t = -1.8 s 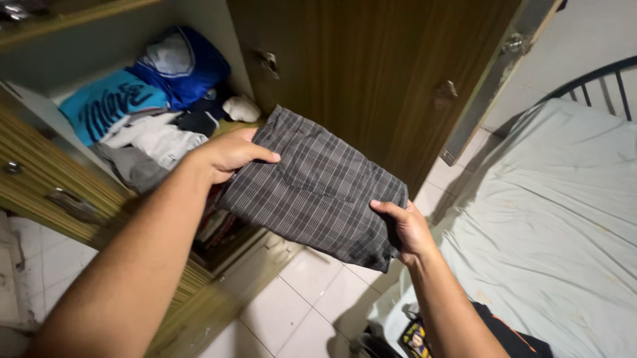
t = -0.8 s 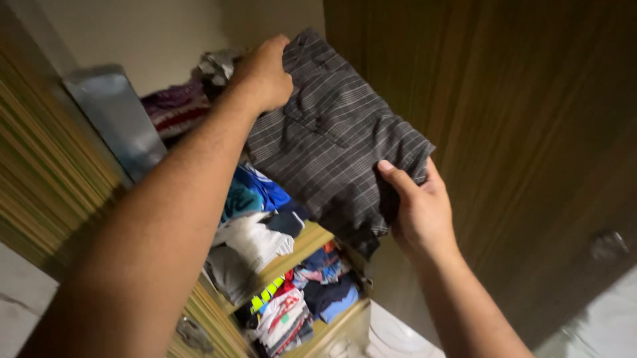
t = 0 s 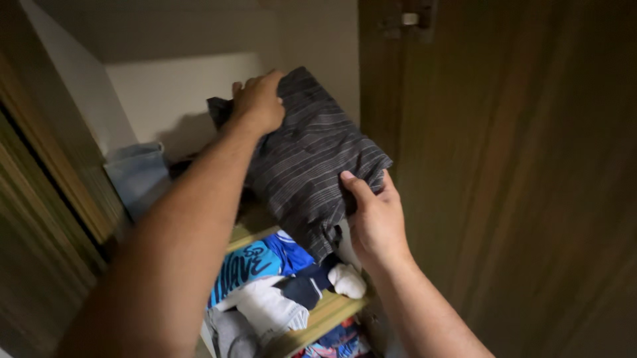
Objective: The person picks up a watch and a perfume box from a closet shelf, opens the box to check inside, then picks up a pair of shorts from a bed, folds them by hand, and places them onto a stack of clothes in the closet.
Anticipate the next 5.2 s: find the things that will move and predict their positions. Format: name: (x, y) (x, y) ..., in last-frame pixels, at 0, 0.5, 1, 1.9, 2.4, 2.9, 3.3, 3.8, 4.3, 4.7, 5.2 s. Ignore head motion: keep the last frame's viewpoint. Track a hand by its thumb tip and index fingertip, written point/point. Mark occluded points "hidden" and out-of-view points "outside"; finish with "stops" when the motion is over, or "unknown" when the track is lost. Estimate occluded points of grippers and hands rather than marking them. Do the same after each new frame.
gray plaid shorts: (309, 154) (294, 112) (300, 140) (285, 127) (282, 130) (288, 129) (286, 135) (289, 128) (288, 126) (292, 123) (291, 130)
left hand: (277, 100)/(283, 79) (275, 67)/(279, 50) (277, 115)/(279, 99) (298, 115)/(285, 119) (315, 172)/(302, 131) (255, 112)/(240, 104) (240, 114)/(229, 100) (296, 119)/(289, 120) (295, 154)/(300, 120) (308, 166)/(303, 123) (305, 160)/(301, 129)
right hand: (349, 174)/(349, 159) (321, 119)/(324, 113) (311, 137)/(317, 130) (306, 145)/(307, 125) (335, 160)/(322, 129) (339, 149)/(327, 132) (343, 151)/(331, 134) (315, 152)/(318, 124) (346, 170)/(345, 138) (344, 169)/(341, 151) (320, 170)/(317, 155)

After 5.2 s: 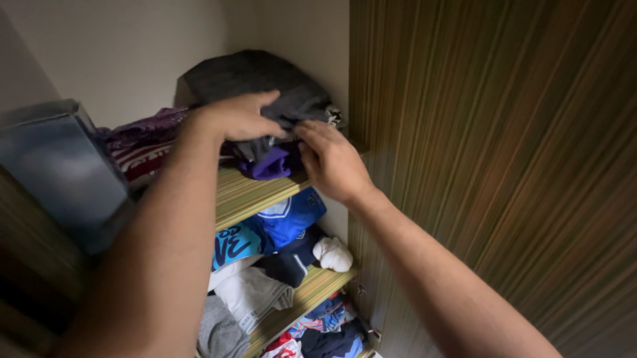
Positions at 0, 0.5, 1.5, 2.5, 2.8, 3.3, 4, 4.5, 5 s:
gray plaid shorts: (264, 94) (263, 94) (256, 93) (258, 96) (260, 98) (258, 103) (269, 101) (270, 109) (285, 109)
black-and-white patterned shorts: (333, 116) (333, 116) (333, 116) (333, 116) (333, 116) (333, 116) (316, 111) (358, 60) (397, 92)
left hand: (284, 133)/(276, 91) (228, 86)/(211, 87) (215, 74)/(192, 71) (217, 82)/(195, 89) (216, 77)/(196, 81) (217, 83)/(208, 83) (233, 95)/(218, 102) (219, 85)/(195, 72) (322, 95)/(308, 86)
right hand: (304, 148)/(300, 129) (304, 141)/(302, 131) (320, 87)/(326, 86) (313, 57)/(311, 76) (301, 72)/(291, 93) (304, 84)/(303, 87) (318, 81)/(327, 74) (416, 26)/outside (448, 47)/(446, 15)

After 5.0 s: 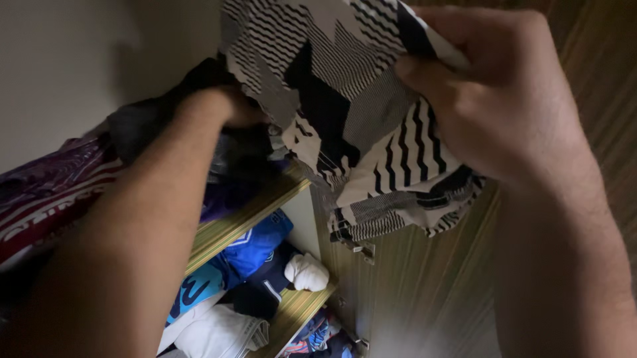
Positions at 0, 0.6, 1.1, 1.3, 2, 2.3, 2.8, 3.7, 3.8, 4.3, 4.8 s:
gray plaid shorts: (224, 134) (197, 115) (182, 107) (178, 114) (166, 124) (204, 181) stops
black-and-white patterned shorts: (348, 119) (374, 131) (387, 150) (382, 154) (393, 161) (384, 136) (299, 230) (206, 200) (143, 149) (120, 122) (109, 114)
left hand: (265, 113)/(248, 104) (262, 109)/(245, 93) (262, 176)/(259, 132) (263, 133)/(262, 110) (257, 111)/(250, 95) (296, 135)/(303, 125) (220, 171)/(256, 158) (130, 115)/(165, 109) (34, 74)/(89, 70) (182, 184)/(159, 162) (209, 196)/(152, 150)
right hand: (402, 59)/(393, 18) (432, 69)/(426, 32) (440, 81)/(435, 46) (440, 85)/(435, 45) (450, 98)/(440, 53) (456, 97)/(444, 53) (368, 186)/(383, 133) (284, 189)/(268, 131) (259, 123)/(247, 75) (196, 105)/(186, 74) (197, 163)/(172, 108)

